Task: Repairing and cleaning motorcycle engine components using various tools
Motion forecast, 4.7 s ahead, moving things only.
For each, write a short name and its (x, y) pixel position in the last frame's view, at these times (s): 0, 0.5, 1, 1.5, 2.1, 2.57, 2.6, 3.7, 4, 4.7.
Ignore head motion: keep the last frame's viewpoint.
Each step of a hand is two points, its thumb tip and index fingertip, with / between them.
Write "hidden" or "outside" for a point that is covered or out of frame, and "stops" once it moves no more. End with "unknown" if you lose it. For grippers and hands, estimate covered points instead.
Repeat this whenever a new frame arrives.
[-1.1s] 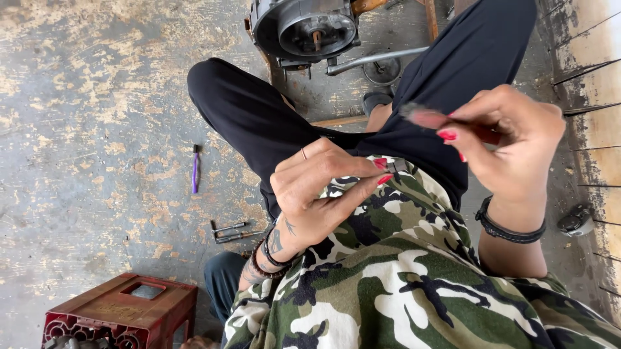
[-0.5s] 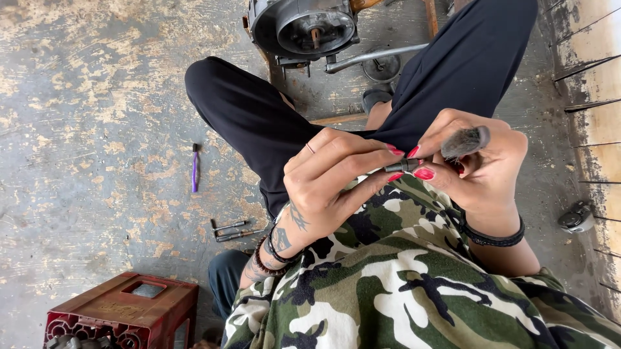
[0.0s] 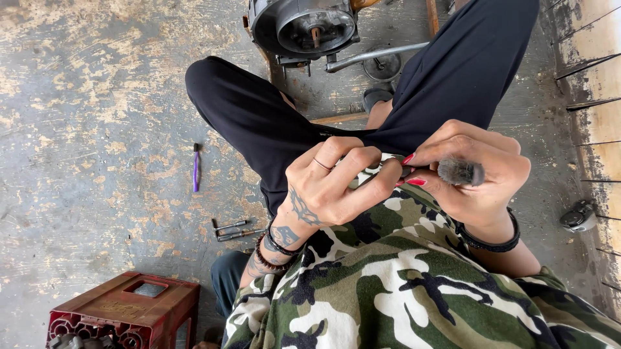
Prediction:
red-handled cleaning brush: (458, 172) (436, 157) (442, 143) (444, 154) (392, 133) (385, 68) (386, 57) outside outside outside
small cylindrical metal engine part: (405, 172) (396, 168) (399, 157) (394, 164) (360, 153) (310, 83) (308, 72) outside outside outside
left hand: (385, 162)/(395, 165) (397, 169)/(388, 153) (387, 161)/(388, 149) (383, 171)/(388, 151) (349, 161)/(352, 147) (314, 86)/(307, 74) (311, 77)/(304, 66) outside outside outside
right hand: (404, 170)/(411, 157) (404, 165)/(406, 161) (403, 162)/(404, 150) (401, 172)/(400, 153) (372, 150)/(382, 100) (393, 75)/(386, 60) (395, 64)/(387, 49) outside outside outside

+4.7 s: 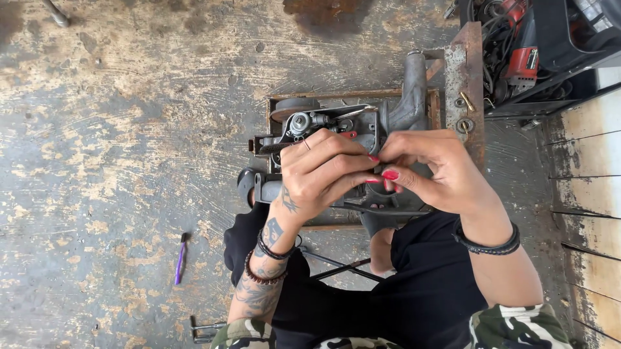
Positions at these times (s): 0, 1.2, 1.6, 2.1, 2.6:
small cylindrical metal engine part: (378, 169) hidden (305, 131) (321, 123) (314, 111)
left hand: (374, 170)/(372, 162) (353, 151)/(341, 157) (305, 134)/(310, 124) (304, 126)/(318, 124) (306, 121)/(311, 111)
right hand: (383, 166)/(371, 170) (380, 158)/(382, 133) (493, 81)/(500, 78) (402, 169)/(406, 160) (404, 102)/(411, 83)

